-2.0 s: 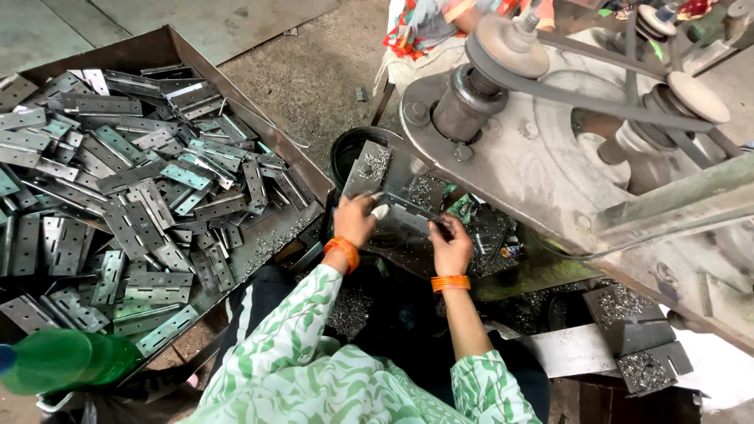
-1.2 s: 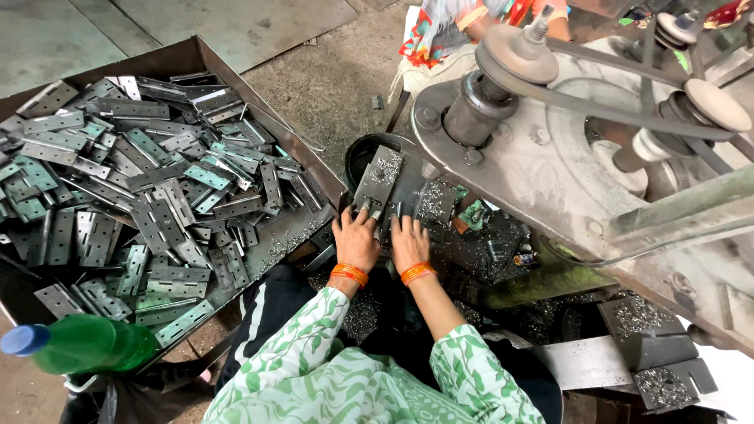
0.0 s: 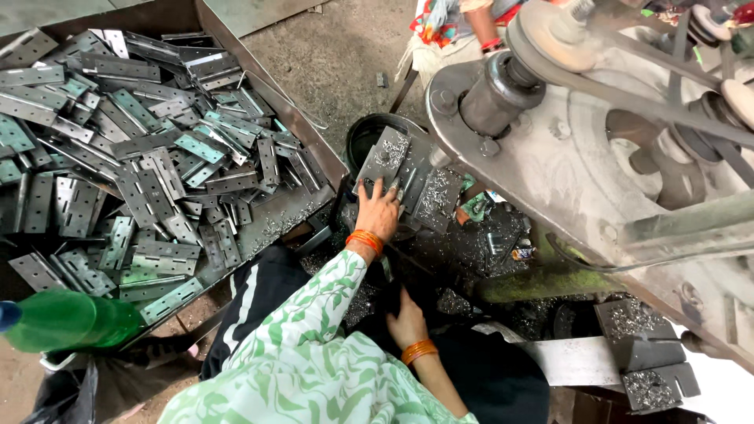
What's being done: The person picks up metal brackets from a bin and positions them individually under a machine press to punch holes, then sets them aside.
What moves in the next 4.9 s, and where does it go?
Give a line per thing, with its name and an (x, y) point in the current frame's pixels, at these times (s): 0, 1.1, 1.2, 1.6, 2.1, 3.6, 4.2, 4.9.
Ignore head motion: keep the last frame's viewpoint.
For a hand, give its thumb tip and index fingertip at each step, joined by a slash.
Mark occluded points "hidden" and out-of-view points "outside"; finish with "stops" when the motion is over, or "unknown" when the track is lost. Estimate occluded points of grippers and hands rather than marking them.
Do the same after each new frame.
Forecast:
steel hinge with holes: (405, 187) (407, 184) (406, 180) (410, 171) (410, 167) (410, 157) stops
steel hinge with holes: hidden hidden hidden hidden hidden (202, 244) (391, 208) (397, 195)
left hand: (394, 208)/(394, 199) (394, 202)/(394, 195) (393, 202)/(396, 191) (397, 191)/(400, 181) (397, 192)/(397, 185) (223, 246)/(189, 235) (407, 239)/(402, 216) (390, 212)/(389, 203)
right hand: (386, 307)/(402, 279) (375, 318)/(391, 289) (378, 315)/(393, 286) (383, 311)/(396, 282) (391, 299)/(403, 270) (389, 295)/(402, 269) (388, 298)/(399, 268) (387, 305)/(402, 273)

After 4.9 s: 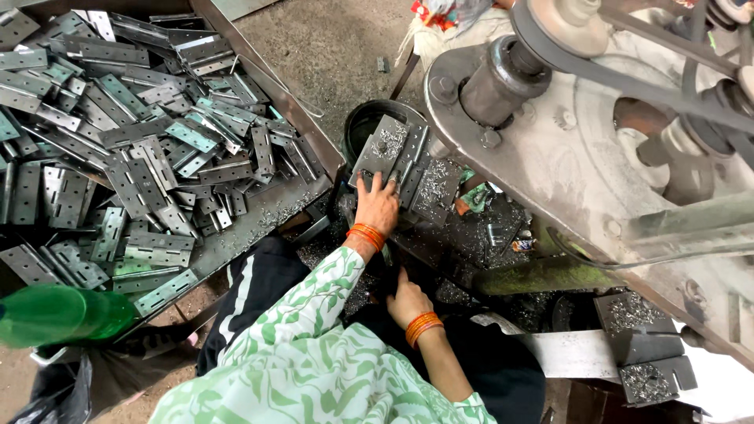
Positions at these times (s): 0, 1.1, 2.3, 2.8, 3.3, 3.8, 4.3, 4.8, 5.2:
steel hinge with holes: (401, 185) (403, 176) (411, 164) (409, 165) (410, 162) (416, 162) (415, 156) (412, 155) (398, 196)
press lever with black grip: (392, 278) (390, 290) (393, 283) (395, 272) (389, 290) (389, 296) (386, 290) (392, 278) (395, 273)
left hand: (394, 203)/(393, 194) (394, 201)/(396, 187) (399, 193)/(400, 183) (398, 192)/(400, 179) (398, 187)/(399, 180) (398, 182)/(398, 179) (403, 178)/(405, 166) (400, 181)/(400, 175) (384, 227)/(388, 213)
right hand: (389, 296)/(405, 265) (383, 302)/(398, 272) (389, 296)/(403, 269) (393, 287)/(405, 260) (382, 301)/(399, 271) (379, 307)/(395, 280) (384, 303)/(399, 274) (389, 294)/(403, 267) (391, 287)/(405, 264)

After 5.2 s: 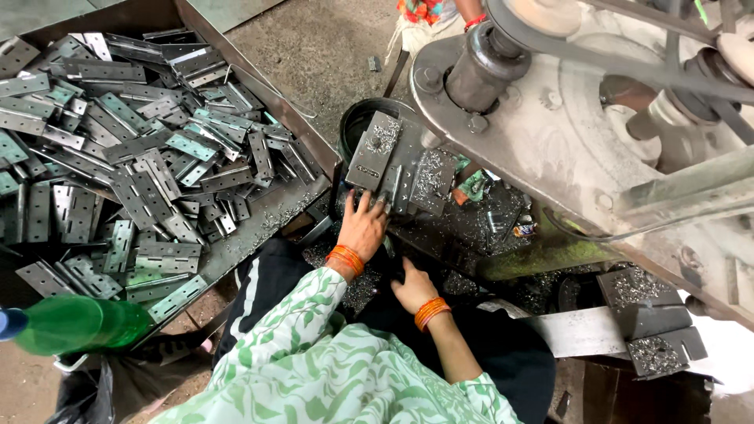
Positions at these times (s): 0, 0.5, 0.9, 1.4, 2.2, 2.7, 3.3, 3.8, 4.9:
steel hinge with holes: (392, 191) (393, 190) (418, 198) (397, 187) (400, 172) (401, 165) (402, 152) (409, 148) (418, 141)
press lever with black grip: (396, 266) (393, 262) (395, 260) (395, 265) (396, 272) (387, 287) (386, 282) (389, 289) (403, 273)
left hand: (381, 222)/(384, 208) (386, 208)/(388, 195) (386, 192)/(393, 181) (390, 208)/(388, 193) (391, 192)/(392, 180) (390, 184)/(391, 177) (393, 180)/(392, 171) (398, 178)/(398, 171) (186, 250)/(174, 237)
right hand: (393, 281)/(405, 257) (390, 274)/(405, 251) (432, 210)/(439, 197) (405, 228)/(407, 205) (390, 290)/(406, 260) (382, 300)/(397, 271) (381, 298)/(395, 269) (385, 299)/(399, 271) (398, 281)/(412, 255)

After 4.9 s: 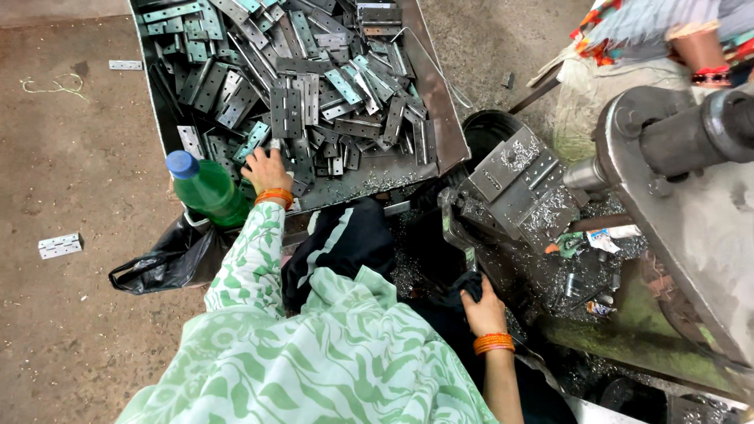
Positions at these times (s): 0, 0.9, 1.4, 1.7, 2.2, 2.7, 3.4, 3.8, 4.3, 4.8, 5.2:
steel hinge with holes: hidden (300, 176) (379, 154) (515, 194) (507, 204) (514, 191) (532, 179) (537, 172) (534, 179) stops
press lever with black grip: (469, 286) (469, 285) (471, 285) (479, 282) (474, 281) (473, 280) (471, 283) (459, 288) (449, 297) (460, 292) (471, 283)
left hand: (280, 173)/(275, 157) (306, 188)/(311, 171) (380, 174)/(384, 152) (493, 213)/(517, 200) (490, 225)/(494, 211) (501, 213)/(497, 204) (507, 207)/(513, 195) (505, 207)/(511, 194) (513, 203)/(519, 190) (519, 198)/(518, 191) (510, 203)/(510, 193)
right hand: (463, 292)/(483, 273) (459, 293)/(482, 273) (465, 295)/(485, 274) (470, 296)/(491, 274) (467, 295)/(487, 273) (465, 294)/(484, 275) (465, 297)/(485, 276) (446, 308)/(473, 285) (438, 305)/(467, 286) (454, 304)/(474, 283) (461, 298)/(484, 274)

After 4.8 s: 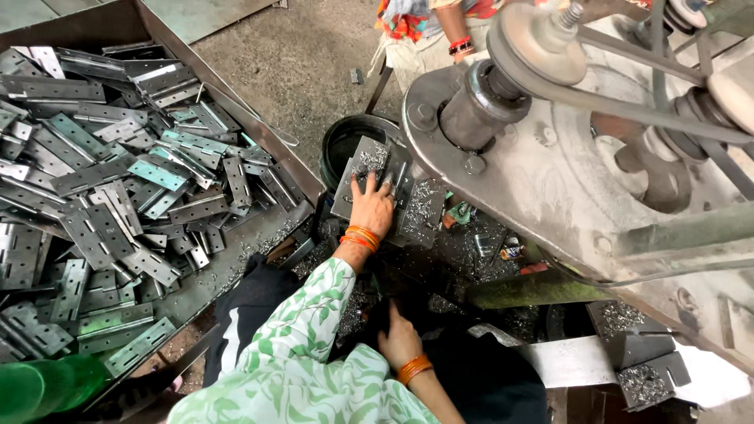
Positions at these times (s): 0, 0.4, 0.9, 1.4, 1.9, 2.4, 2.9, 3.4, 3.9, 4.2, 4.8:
steel hinge with holes: (397, 179) (397, 182) (392, 181) (396, 178) (393, 181) (383, 222) (374, 235) (387, 223) (382, 209) stops
press lever with black grip: (383, 313) (386, 302) (378, 320) (379, 326) (387, 303) (390, 302) (393, 288) (390, 299) (386, 310) (387, 307) (389, 303)
left hand: (391, 202)/(389, 195) (385, 211)/(382, 200) (386, 208)/(385, 191) (388, 209)/(390, 193) (387, 211)/(385, 197) (367, 253)/(371, 237) (368, 224)/(368, 213) (365, 223)/(374, 195) (376, 230)/(376, 220) stops
right hand: (383, 329)/(393, 297) (383, 321)/(396, 286) (375, 336)/(389, 303) (373, 338)/(387, 304) (387, 321)/(399, 290) (386, 317)/(398, 285) (399, 278)/(415, 250) (410, 246)/(411, 233) (383, 330)/(396, 289) (383, 330)/(399, 290) (387, 324)/(399, 288)

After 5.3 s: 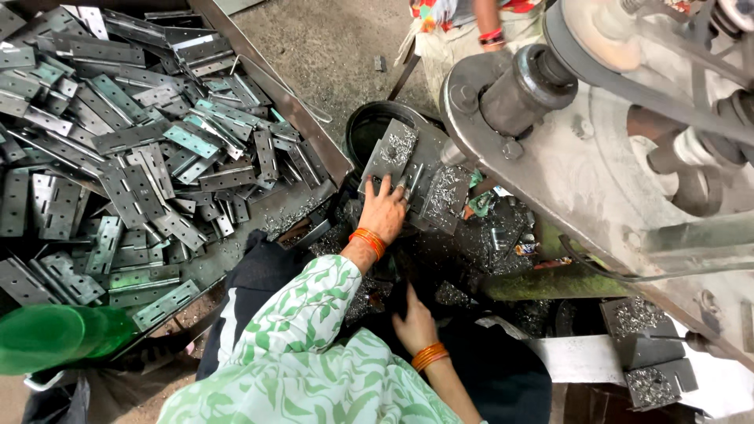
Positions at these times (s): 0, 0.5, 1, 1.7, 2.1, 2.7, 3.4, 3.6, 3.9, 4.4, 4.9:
steel hinge with holes: (411, 186) (415, 176) (420, 165) (418, 163) (437, 185) stops
press lever with black grip: (399, 298) (392, 303) (393, 305) (387, 307) (406, 301) (400, 260) (390, 255) (389, 260) (386, 265) (397, 267) (408, 273)
left hand: (399, 210)/(400, 199) (403, 197)/(405, 186) (403, 192)/(403, 182) (403, 196)/(401, 188) (388, 237)/(391, 220) (356, 258)/(356, 236) (333, 257)/(329, 235) (324, 257)/(321, 235) (322, 256)/(319, 236) (326, 254)/(324, 232) (361, 259)/(361, 237)
right hand: (393, 311)/(409, 276) (388, 320)/(404, 287) (385, 315)/(401, 284) (380, 319)/(395, 286) (404, 319)/(416, 287) (407, 282)/(412, 260) (399, 274)/(400, 261) (397, 276)/(398, 261) (398, 278)/(399, 262) (404, 284)/(409, 261) (408, 293)/(419, 264)

